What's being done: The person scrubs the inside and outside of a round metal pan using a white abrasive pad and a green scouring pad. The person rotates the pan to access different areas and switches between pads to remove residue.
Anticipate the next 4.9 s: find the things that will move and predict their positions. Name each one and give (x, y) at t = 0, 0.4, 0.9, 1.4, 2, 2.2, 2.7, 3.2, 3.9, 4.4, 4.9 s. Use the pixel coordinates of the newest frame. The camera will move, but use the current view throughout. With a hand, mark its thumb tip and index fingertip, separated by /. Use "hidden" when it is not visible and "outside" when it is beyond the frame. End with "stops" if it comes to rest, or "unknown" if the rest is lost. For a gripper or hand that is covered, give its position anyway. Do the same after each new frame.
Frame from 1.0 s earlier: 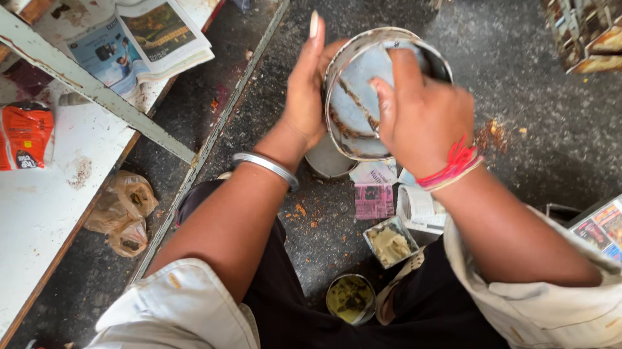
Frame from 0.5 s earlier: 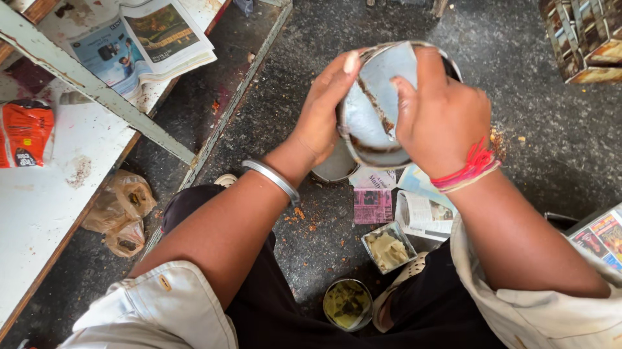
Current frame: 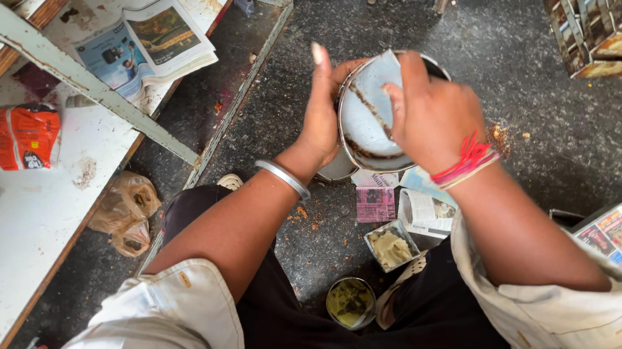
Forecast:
round metal pan: (394, 111) (387, 120) (383, 125) (385, 115) (399, 100) (387, 112) (384, 110) (376, 124) (378, 135) (376, 131) (373, 140)
grey-white abrasive pad: (380, 87) (385, 101) (372, 117) (367, 110) (392, 82) (367, 104) (362, 101) (352, 118) (360, 128) (355, 132) (353, 137)
left hand: (315, 53)/(376, 66) (317, 48)/(379, 71) (323, 49)/(372, 77) (301, 39)/(373, 57) (363, 77)/(382, 41) (364, 74)/(381, 39) (358, 68)/(383, 56) (366, 80)/(387, 73) (339, 52)/(382, 51) (326, 53)/(360, 60) (324, 59)/(353, 76)
right hand: (379, 102)/(392, 75) (387, 105)/(406, 80) (374, 114)/(390, 87) (371, 107)/(389, 83) (388, 88)/(414, 61) (371, 106)/(390, 75) (365, 109)/(379, 81) (358, 124)/(366, 92) (364, 126)/(378, 99) (359, 123)/(374, 101) (358, 122)/(372, 100)

